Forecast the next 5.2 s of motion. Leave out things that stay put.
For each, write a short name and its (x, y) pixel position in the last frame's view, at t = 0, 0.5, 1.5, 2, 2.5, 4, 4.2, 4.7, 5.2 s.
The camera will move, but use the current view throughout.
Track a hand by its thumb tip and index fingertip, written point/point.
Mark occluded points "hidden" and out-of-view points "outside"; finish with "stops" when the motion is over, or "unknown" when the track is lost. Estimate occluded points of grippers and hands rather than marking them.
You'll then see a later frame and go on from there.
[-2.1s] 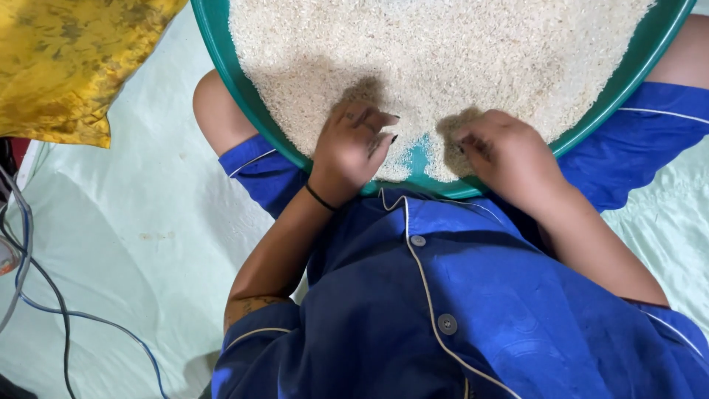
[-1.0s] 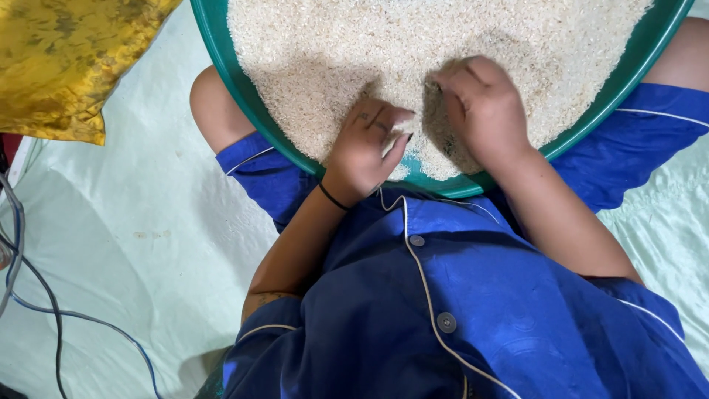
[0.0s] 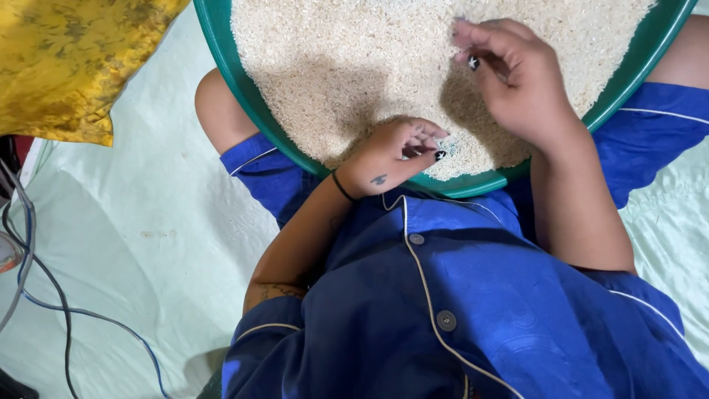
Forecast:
left hand: (438, 156)/(446, 137) (371, 47)/outside (416, 102)/(410, 89) (422, 109)/(424, 92) (432, 122)/(425, 106) (419, 112)/(412, 113) (408, 99)/(396, 86) (402, 94)/(416, 76) (385, 93)/(404, 76)
right hand: (482, 61)/(456, 28) (438, 125)/(411, 106) (435, 95)/(446, 82) (482, 64)/(481, 60) (487, 61)/(487, 60) outside (479, 38)/(481, 15) (459, 84)/(445, 59) (483, 87)/(463, 62)

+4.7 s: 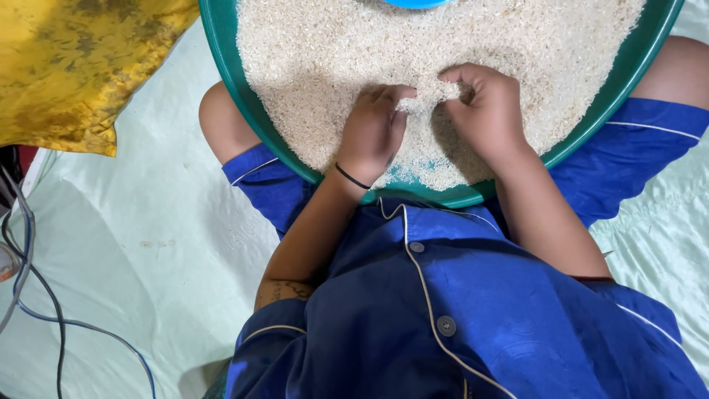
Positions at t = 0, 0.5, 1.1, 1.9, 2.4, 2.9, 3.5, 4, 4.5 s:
left hand: (400, 110)/(413, 93) (384, 109)/(402, 93) (402, 99)/(407, 91) (412, 123)/(408, 104) (393, 107)/(400, 98) (414, 120)/(395, 117) (393, 108)/(395, 110) (411, 115)/(386, 70) (383, 87)/(360, 117)
right hand: (454, 100)/(441, 77) (477, 104)/(457, 80) (443, 130)/(448, 112) (468, 93)/(447, 73) (462, 98)/(454, 91) (452, 73)/(444, 67) (459, 108)/(453, 86) (423, 116)/(445, 67) (462, 101)/(473, 66)

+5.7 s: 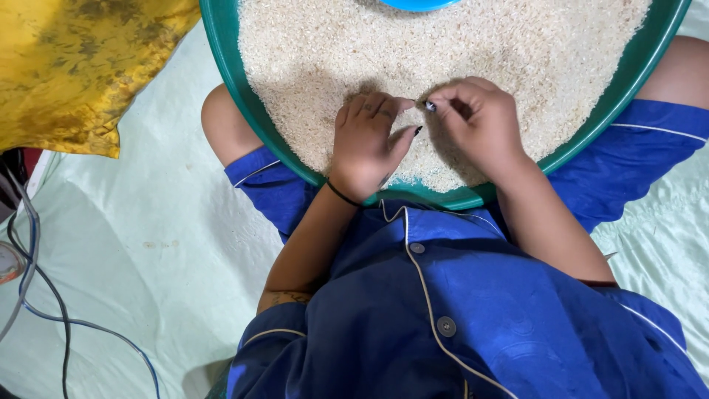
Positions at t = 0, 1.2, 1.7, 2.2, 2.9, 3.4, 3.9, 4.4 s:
left hand: (414, 128)/(408, 107) (406, 106)/(423, 105) (411, 85)/(413, 86) (408, 108)/(407, 110) (427, 121)/(415, 99) (405, 89)/(418, 72) (349, 81)/(388, 64) (406, 126)/(405, 97)
right hand: (435, 100)/(429, 99) (448, 104)/(435, 94) (453, 103)/(444, 92) (458, 98)/(418, 96) outside (441, 96)/(443, 63) (511, 65)/(460, 58) (455, 125)/(450, 121)

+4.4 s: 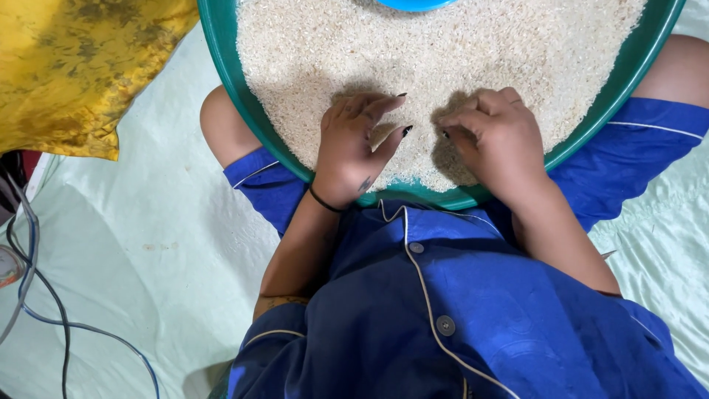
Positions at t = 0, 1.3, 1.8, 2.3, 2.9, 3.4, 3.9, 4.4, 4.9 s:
left hand: (401, 129)/(400, 100) (396, 116)/(406, 110) (399, 118)/(408, 104) (410, 134)/(415, 116) (413, 168)/(390, 166) (429, 175)/(426, 135) (391, 113)/(395, 85) (394, 171)/(402, 140) (397, 153)/(392, 148)
right hand: (451, 128)/(445, 124) (462, 100)/(455, 107) (484, 87)/(463, 87) unknown

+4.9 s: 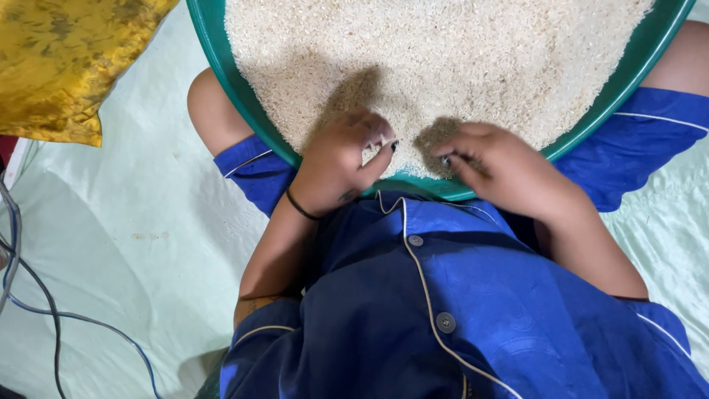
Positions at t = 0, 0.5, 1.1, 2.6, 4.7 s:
left hand: (392, 144)/(387, 139) (413, 126)/(426, 106) (371, 113)/(376, 79) (399, 140)/(385, 146) (391, 132)/(389, 127)
right hand: (452, 163)/(437, 159) (464, 127)/(429, 99) (433, 138)/(426, 127) unknown

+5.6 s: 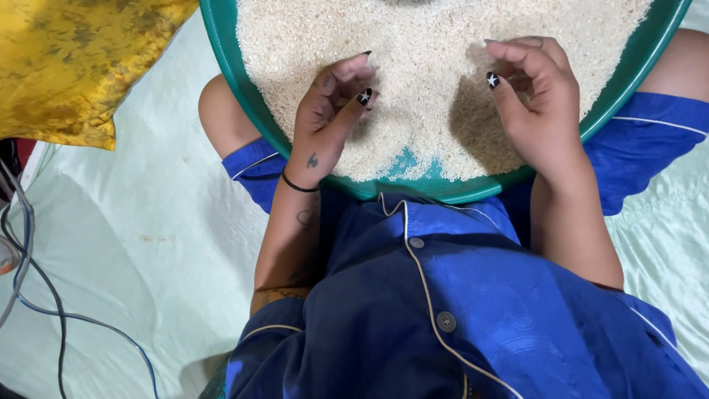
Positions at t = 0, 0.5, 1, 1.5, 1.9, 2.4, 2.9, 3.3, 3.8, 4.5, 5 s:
left hand: (365, 98)/(363, 61) (416, 120)/(412, 93) (406, 119)/(411, 110) (404, 122)/(386, 94) (418, 89)/(409, 78) (400, 88)/(412, 81) (405, 113)/(408, 79) (417, 119)/(421, 86) (388, 96)/(409, 73) (406, 111)/(399, 120) (393, 120)/(410, 84)
right hand: (500, 79)/(490, 49) (426, 123)/(425, 111) (446, 124)/(429, 104) (448, 116)/(445, 108) (450, 119)/(440, 110) (458, 107)/(449, 97) (535, 62)/(543, 30) (470, 73)/(468, 55) (500, 78)/(458, 58) (519, 44)/(520, 28) (451, 61)/(446, 60)

